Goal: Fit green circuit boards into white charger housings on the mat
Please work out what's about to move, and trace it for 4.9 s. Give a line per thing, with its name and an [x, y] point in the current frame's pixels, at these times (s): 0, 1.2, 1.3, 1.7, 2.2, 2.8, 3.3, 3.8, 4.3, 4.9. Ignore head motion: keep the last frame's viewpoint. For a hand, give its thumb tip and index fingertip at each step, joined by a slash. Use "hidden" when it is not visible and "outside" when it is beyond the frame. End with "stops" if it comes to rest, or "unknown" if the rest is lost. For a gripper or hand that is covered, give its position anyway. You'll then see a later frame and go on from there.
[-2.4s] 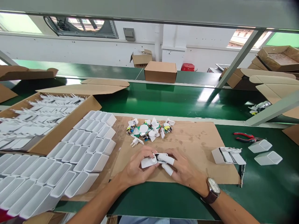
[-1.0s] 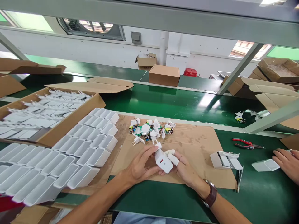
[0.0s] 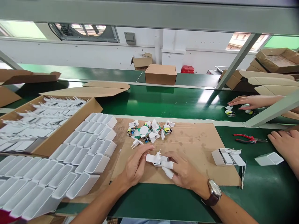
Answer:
white charger with plug cap: [160, 161] [164, 161] [165, 160] [164, 154] [160, 160] [160, 160] [157, 158] [182, 151] [213, 159] [216, 158]
left hand: [144, 154]/[153, 147] [157, 167]/[161, 151] [157, 167]/[160, 151] [146, 154]/[150, 143] [152, 161]/[157, 149] [159, 156]/[157, 155] [160, 154]/[155, 154] [160, 166]/[159, 156] [162, 173]/[165, 171] [162, 175]/[167, 174]
right hand: [167, 168]/[159, 164] [168, 156]/[165, 158] [167, 156]/[165, 158] [170, 158]/[168, 155] [165, 166]/[164, 156] [162, 166]/[164, 153] [162, 168]/[163, 161] [185, 160]/[186, 159] [222, 170]/[220, 171] [221, 165]/[225, 163]

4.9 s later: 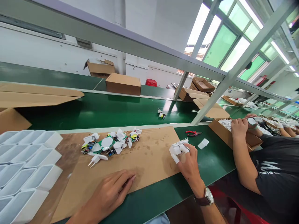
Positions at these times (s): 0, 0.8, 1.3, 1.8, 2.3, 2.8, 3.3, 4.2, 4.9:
green circuit board with plug cap: [135, 136] [136, 137] [140, 142] [143, 154] [140, 157] [139, 155] [139, 155] [142, 144] [132, 151]
white charger housing: hidden hidden hidden hidden hidden hidden [1, 184] [126, 162] [123, 160]
left hand: [132, 177]/[136, 176] [58, 201]/[70, 197] [91, 192]/[99, 191] [105, 187]/[110, 187] [116, 184]/[117, 183] [28, 151]/[34, 150] [13, 175]/[15, 173] [132, 171]/[131, 153] [125, 164]/[126, 148]
right hand: [178, 154]/[180, 151] [142, 142]/[133, 134] [140, 145]/[138, 139] [149, 157]/[145, 154] [151, 159]/[143, 158] [147, 160]/[145, 158] [146, 158]/[144, 157] [146, 151]/[142, 140] [142, 158]/[140, 144]

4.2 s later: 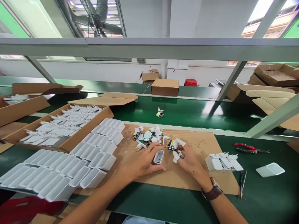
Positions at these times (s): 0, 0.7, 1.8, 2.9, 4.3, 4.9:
green circuit board with plug cap: [173, 145] [165, 151] [161, 153] stops
white charger housing: [158, 157] [157, 154] [158, 155] [153, 155] [156, 155] [156, 155]
left hand: [163, 168]/[164, 150] [158, 159]/[160, 144] [160, 163]/[160, 144] [159, 162]/[159, 146] [151, 157]/[159, 144] [154, 156]/[160, 145]
right hand: [177, 153]/[175, 141] [172, 159]/[170, 144] [169, 160]/[166, 145] [170, 163]/[167, 148] [169, 161]/[163, 149] [169, 161]/[163, 148]

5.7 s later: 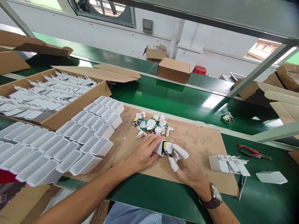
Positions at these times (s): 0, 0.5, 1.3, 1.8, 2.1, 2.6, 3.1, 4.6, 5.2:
green circuit board with plug cap: [167, 148] [168, 152] [161, 152] [165, 149] hidden hidden hidden hidden hidden
white charger housing: [160, 148] [162, 150] [163, 152] [168, 149] stops
left hand: [159, 150]/[167, 139] [163, 157]/[167, 141] [162, 160]/[165, 139] [164, 160]/[163, 139] [160, 151]/[161, 149] [160, 152]/[160, 143] [161, 151]/[165, 144] [159, 149]/[164, 142] [160, 148]/[164, 142]
right hand: [174, 157]/[173, 144] [171, 157]/[170, 144] [167, 161]/[162, 153] [173, 157]/[166, 150] [172, 157]/[165, 150] [171, 158]/[163, 150] [172, 156]/[165, 150] [171, 155]/[167, 148] [173, 156]/[162, 151]

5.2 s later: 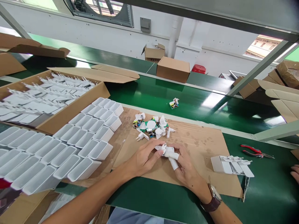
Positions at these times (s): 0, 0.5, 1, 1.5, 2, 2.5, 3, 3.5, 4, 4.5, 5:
white charger housing: [168, 152] [167, 151] [166, 152] [165, 157] [165, 154] [167, 152] [165, 151] [164, 151] [164, 151] [166, 151] [190, 152]
left hand: [161, 150]/[165, 144] [160, 150]/[165, 144] [160, 150]/[165, 144] [158, 159]/[166, 150] [158, 152]/[165, 145] [157, 152]/[163, 143] [161, 152]/[165, 147] [161, 148]/[160, 147] [166, 151]/[168, 152] [167, 152]/[168, 154] [166, 164]/[168, 152]
right hand: [174, 158]/[163, 153] [172, 157]/[170, 150] [171, 159]/[169, 149] [173, 164]/[169, 155] [171, 161]/[171, 151] [172, 159]/[166, 152] [171, 159]/[165, 153] [169, 160]/[168, 150] [169, 160]/[169, 147] [168, 160]/[169, 147] [197, 165]/[197, 155]

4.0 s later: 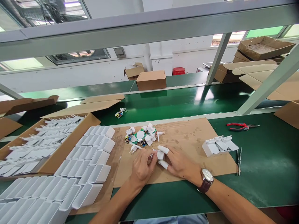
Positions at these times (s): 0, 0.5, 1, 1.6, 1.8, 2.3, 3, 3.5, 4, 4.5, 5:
white charger housing: [160, 155] [162, 154] [184, 147] [204, 149] stops
white charger housing: [110, 132] [110, 132] [110, 132] [110, 132] [110, 132] [110, 132] [110, 132] [109, 131] [134, 134] [155, 160] [152, 163]
green circuit board with plug cap: [129, 135] [129, 135] [129, 135] [129, 135] [129, 135] [129, 135] [129, 135] [129, 135] [129, 135] [129, 135] [139, 137]
left hand: [155, 153]/[155, 153] [156, 153]/[157, 154] [157, 164]/[157, 153] [162, 171]/[163, 162] [162, 171]/[164, 162] [163, 170]/[167, 166] [103, 164]/[108, 160] [110, 133]/[108, 135] [128, 140]/[128, 143] [153, 166]/[153, 171] [151, 146]/[154, 129]
right hand: [162, 160]/[157, 148] [162, 160]/[157, 148] [188, 155]/[183, 147] [206, 159]/[207, 158] [211, 158]/[216, 153] [218, 158]/[218, 147] [160, 135]/[157, 135] [164, 137]/[157, 133] [170, 140]/[166, 140] [167, 145]/[164, 142] [166, 146]/[164, 144]

